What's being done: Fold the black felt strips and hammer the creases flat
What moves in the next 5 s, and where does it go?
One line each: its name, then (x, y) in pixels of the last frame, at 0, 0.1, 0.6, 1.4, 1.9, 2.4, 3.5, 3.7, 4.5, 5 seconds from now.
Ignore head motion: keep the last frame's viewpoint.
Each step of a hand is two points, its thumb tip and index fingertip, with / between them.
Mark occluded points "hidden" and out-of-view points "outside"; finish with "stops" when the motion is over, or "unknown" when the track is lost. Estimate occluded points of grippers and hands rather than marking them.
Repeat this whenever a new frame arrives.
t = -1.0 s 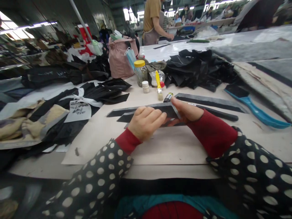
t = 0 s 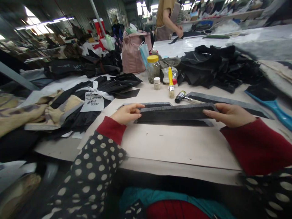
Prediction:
black felt strip with grey edge: (176, 113) (174, 114) (171, 117) (169, 117) (168, 118) (167, 117) (167, 119) (166, 118) (168, 120) (165, 119)
left hand: (143, 116)/(145, 108) (142, 117)/(144, 109) (142, 118)/(143, 110) (142, 118)/(143, 110) (142, 117)/(142, 109) (143, 118)/(144, 108) (204, 136)/(205, 120) (207, 138)/(202, 119) (139, 126)/(138, 119) (199, 126)/(205, 127)
right hand: (203, 113)/(205, 115) (201, 114)/(204, 117) (196, 117)/(201, 120) (195, 118)/(206, 121) (198, 121)/(208, 123) (198, 122)/(202, 118) (204, 128)/(198, 126) (205, 129)/(198, 126) (205, 130)/(198, 128) (212, 124)/(205, 123)

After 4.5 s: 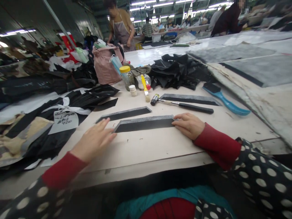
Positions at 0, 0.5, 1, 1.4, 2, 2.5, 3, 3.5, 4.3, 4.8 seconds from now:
left hand: (118, 135)/(117, 128) (172, 123)/(177, 123) (172, 125)/(180, 125) (172, 125)/(179, 124) (172, 124)/(176, 124) (172, 124)/(178, 120) (172, 124)/(175, 122) (173, 124)/(178, 123) (170, 123)/(169, 113) (169, 122)/(167, 115)
right hand: (176, 125)/(172, 125) (182, 119)/(178, 119) (182, 120)/(176, 118) (180, 122)/(178, 122) (181, 124)/(176, 121) (181, 125)/(178, 125) (181, 124)/(178, 124) (184, 125)/(179, 125) (182, 120)/(178, 120) (172, 118)/(175, 118)

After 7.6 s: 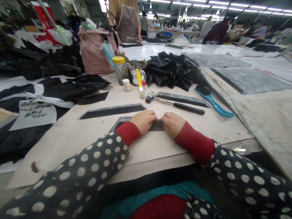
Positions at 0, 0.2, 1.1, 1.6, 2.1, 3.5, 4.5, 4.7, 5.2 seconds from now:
black felt strip with grey edge: (148, 125) (147, 124) (147, 125) (141, 126) (140, 127) (143, 125) (173, 155) (172, 155) (172, 153)
left hand: (153, 121)/(157, 122) (153, 121)/(156, 123) (141, 121)/(148, 123) (133, 120)/(139, 118) (131, 121)/(136, 120) (128, 124)/(128, 125) (147, 126)/(150, 114) (145, 125)/(148, 114) (143, 121)/(145, 117)
right hand: (164, 123)/(161, 124) (159, 122)/(161, 125) (152, 123)/(152, 124) (148, 123)/(147, 121) (140, 124)/(142, 125) (139, 125)/(141, 125) (149, 124)/(150, 123) (147, 122)/(149, 123) (150, 118)/(146, 117)

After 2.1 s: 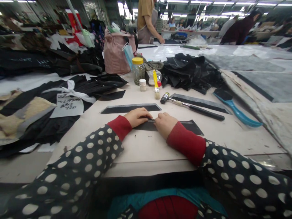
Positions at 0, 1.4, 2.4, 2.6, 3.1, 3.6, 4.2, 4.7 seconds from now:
black felt strip with grey edge: (155, 126) (158, 125) (189, 158) (188, 157) (186, 156) (186, 156) (187, 158) (189, 158)
left hand: (146, 119)/(151, 119) (144, 122)/(144, 123) (163, 126)/(166, 115) (161, 124)/(164, 114) (158, 120)/(160, 117) (155, 117)/(159, 118) (155, 116)/(159, 116) (160, 120)/(165, 116)
right hand: (155, 123)/(157, 124) (154, 124)/(155, 125) (165, 123)/(165, 123) (163, 122)/(164, 123) (165, 118)/(161, 116) (166, 119)/(161, 117) (166, 121)/(160, 120) (172, 114)/(168, 113)

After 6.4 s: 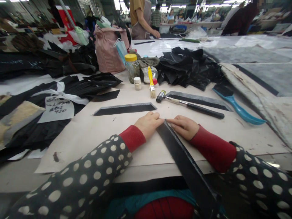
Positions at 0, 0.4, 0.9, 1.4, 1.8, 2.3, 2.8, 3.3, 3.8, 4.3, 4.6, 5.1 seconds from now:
black felt strip with grey edge: (186, 163) (185, 163) (184, 164) (186, 166) (185, 157) (187, 156) (189, 156) (177, 127) (173, 126) stops
small mallet with black handle: (189, 106) (189, 106) (189, 106) (190, 105) (205, 112) (202, 138) (205, 141) (219, 140) (205, 129) (214, 140) (222, 143) (247, 138)
left hand: (157, 123)/(163, 122) (156, 123)/(161, 123) (158, 124)/(165, 121) (164, 127)/(164, 123) (162, 123)/(161, 118) (162, 126)/(161, 119) (161, 125)/(166, 118) stops
right hand: (171, 125)/(165, 121) (169, 127)/(163, 123) (163, 128)/(165, 126) (194, 108)/(189, 103) (206, 123)/(200, 114) (213, 146)/(201, 132) (212, 148)/(201, 136) (230, 151)/(217, 134) (216, 143)/(204, 125) (229, 151)/(216, 135) (239, 154)/(225, 136) (255, 160)/(240, 140)

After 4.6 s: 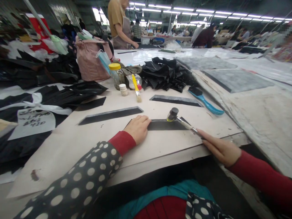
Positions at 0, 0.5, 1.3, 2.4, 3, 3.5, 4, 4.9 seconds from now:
black felt strip with grey edge: (157, 125) (158, 124) (153, 125) (158, 124) (158, 125) (165, 122) (164, 124) hidden
small mallet with black handle: (196, 132) (212, 125) (175, 124) (190, 113) stops
left hand: (146, 126)/(151, 123) (147, 127)/(153, 122) (147, 125)/(140, 119) (174, 124)/(174, 121) (174, 125)/(174, 119) (149, 121)/(148, 123) (141, 124)/(135, 131) (138, 115)/(139, 115)
right hand: (208, 138)/(198, 126) (219, 140)/(209, 128) (184, 131)/(175, 121) (184, 121)/(177, 119) (182, 123)/(178, 118) (190, 118)/(188, 118) (195, 120)/(191, 120) (180, 78)/(177, 77)

